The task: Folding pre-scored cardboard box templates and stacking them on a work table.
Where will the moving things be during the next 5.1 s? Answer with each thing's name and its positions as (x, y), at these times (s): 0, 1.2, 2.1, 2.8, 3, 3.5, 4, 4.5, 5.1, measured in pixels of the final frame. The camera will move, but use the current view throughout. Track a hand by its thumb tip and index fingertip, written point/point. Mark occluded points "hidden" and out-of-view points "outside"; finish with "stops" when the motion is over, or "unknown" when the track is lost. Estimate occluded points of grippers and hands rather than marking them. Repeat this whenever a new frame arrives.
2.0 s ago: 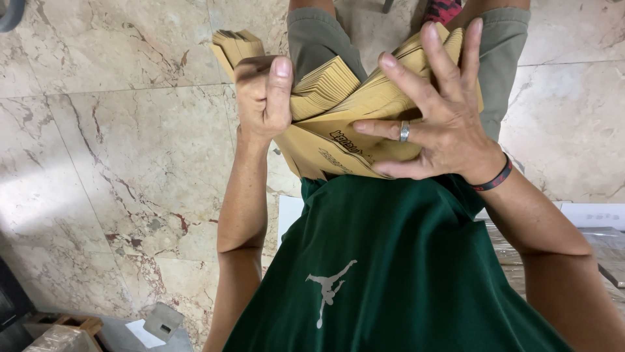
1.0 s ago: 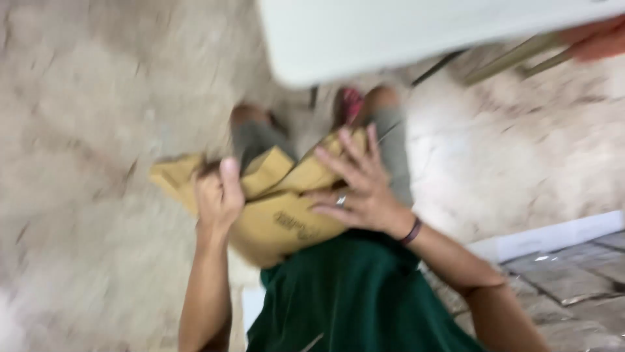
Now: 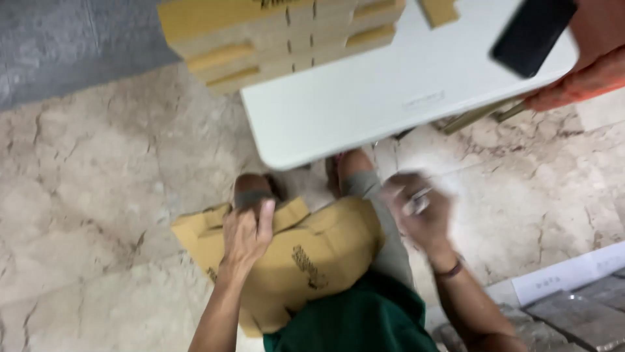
thick bundle of brown cardboard box templates: (283, 259) (280, 249) (282, 251) (259, 280) (294, 250) (300, 251) (309, 252) (312, 258) (373, 132)
single brown cardboard box template: hidden outside outside (333, 239) (311, 246) (286, 278) (302, 266) (303, 279) (371, 157)
left hand: (273, 201)/(264, 223) (269, 201)/(272, 206) (277, 197)/(265, 218) (300, 184)/(294, 186) (286, 155)/(294, 158) (208, 260)/(199, 252) (272, 253)/(248, 238) (264, 268)/(236, 240) (268, 217)/(211, 160)
right hand: (391, 186)/(402, 191) outside outside (293, 324)/(293, 322) (268, 315)/(271, 322) (271, 285)/(287, 262) (260, 222)/(285, 188) (265, 259)/(275, 229) (485, 108)/(506, 40)

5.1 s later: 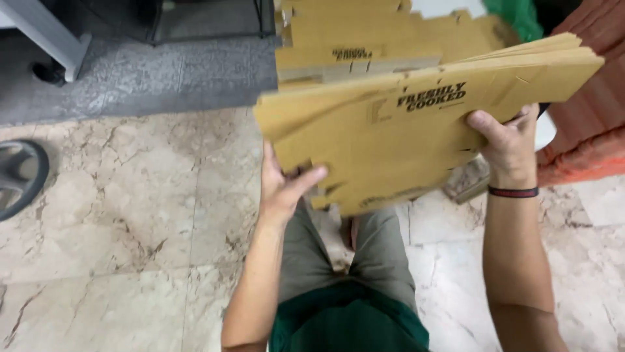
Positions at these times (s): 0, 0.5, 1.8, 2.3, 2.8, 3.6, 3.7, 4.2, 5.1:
thick bundle of brown cardboard box templates: (400, 132) (380, 72) (348, 12) (350, 10) (353, 8) (344, 18) stops
single brown cardboard box template: (400, 132) (382, 70) (348, 5) (351, 3) (355, 1) (345, 15) stops
thinner bundle of brown cardboard box templates: (464, 34) (464, 34) (464, 34) (464, 34) (464, 34) (456, 64) (458, 61) outside (340, 228)
left hand: (322, 170)/(291, 128) (318, 95)/(288, 65) (299, 15)/(296, 7) unknown
right hand: (475, 114)/(488, 79) (423, 63)/(430, 56) outside/(412, 2) (367, 84)/(379, 82) (342, 68)/(360, 76) (505, 33)/(520, 36) (507, 27)/(515, 34) outside (381, 241)/(382, 241)

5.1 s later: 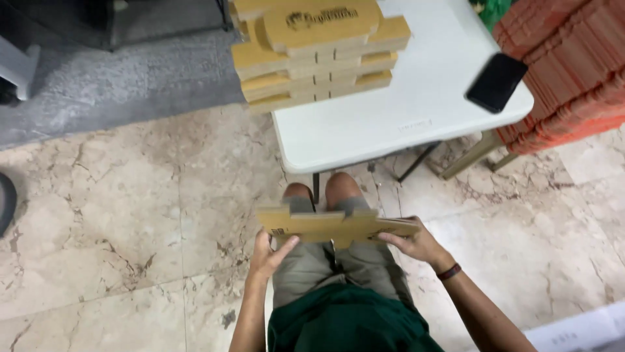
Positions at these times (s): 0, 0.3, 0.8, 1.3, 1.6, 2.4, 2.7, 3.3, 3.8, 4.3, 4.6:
thinner bundle of brown cardboard box templates: (332, 225) (303, 211) (290, 230) (295, 256) (292, 260) (292, 272) (299, 270) (295, 282) (295, 273) stops
left hand: (297, 234)/(290, 212) (278, 232)/(269, 238) (253, 249)/(249, 258) (251, 266)/(248, 265) (248, 263)/(248, 261) (252, 211)/(263, 231) (233, 221)/(246, 249) (200, 247)/(225, 271) (199, 249)/(221, 271) (207, 244)/(227, 268) (207, 244)/(226, 269)
right hand: (376, 235)/(377, 235) (334, 227)/(351, 239) (343, 226)/(349, 232) (322, 200)/(323, 199) (305, 202)/(328, 216) (275, 252)/(300, 243) (346, 219)/(330, 223) (335, 276)/(336, 275) (329, 249)/(313, 229) (327, 274)/(309, 248) (327, 273)/(314, 250)

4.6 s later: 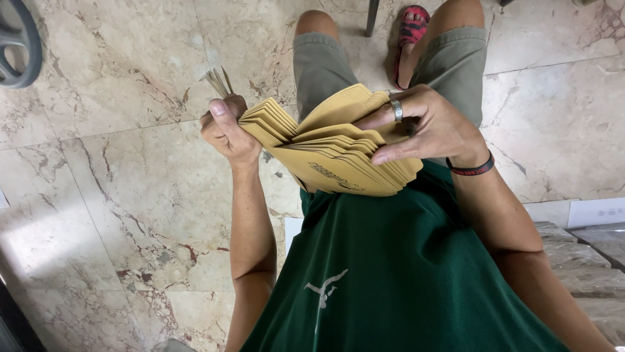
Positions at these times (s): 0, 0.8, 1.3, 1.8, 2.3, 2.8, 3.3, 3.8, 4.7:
right hand: (369, 165)/(355, 133) (370, 168)/(346, 133) (362, 174)/(349, 136) (362, 170)/(349, 134) (362, 169)/(350, 134) (362, 161)/(351, 132) (364, 156)/(354, 131) (365, 147)/(362, 134) (367, 175)/(354, 133)

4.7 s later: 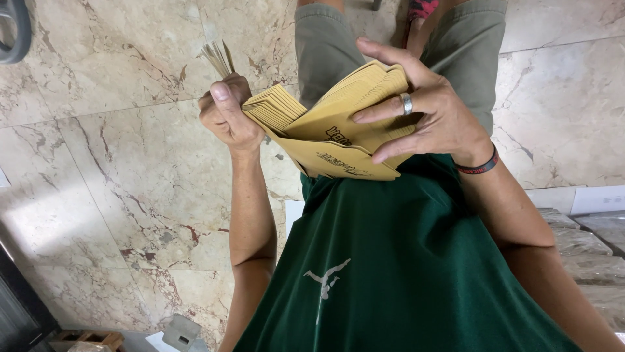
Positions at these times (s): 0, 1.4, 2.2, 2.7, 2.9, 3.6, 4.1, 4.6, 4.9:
thinner bundle of brown cardboard box templates: (327, 127) (321, 126) (325, 123) (325, 118) (326, 118) (322, 112) stops
left hand: (220, 87)/(234, 121) (226, 80)/(246, 118) (235, 73)/(245, 114) (238, 66)/(251, 107) (240, 65)/(253, 107) (245, 49)/(262, 96) stops
right hand: (371, 161)/(359, 116) (375, 127)/(376, 127) (363, 117)/(387, 117) (370, 115)/(374, 110) (372, 114)/(375, 112) (374, 101)/(385, 103) (373, 96)/(385, 98) stops

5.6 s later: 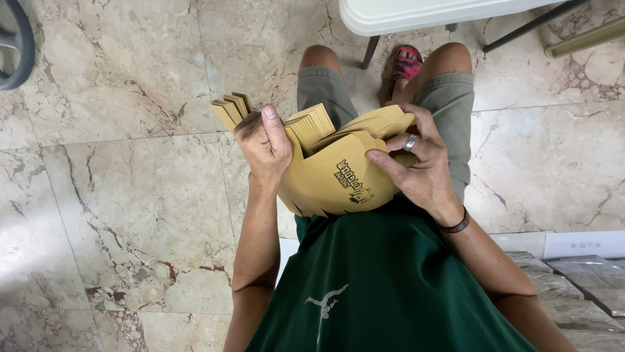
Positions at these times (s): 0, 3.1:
right hand: (371, 150)/(382, 152) outside

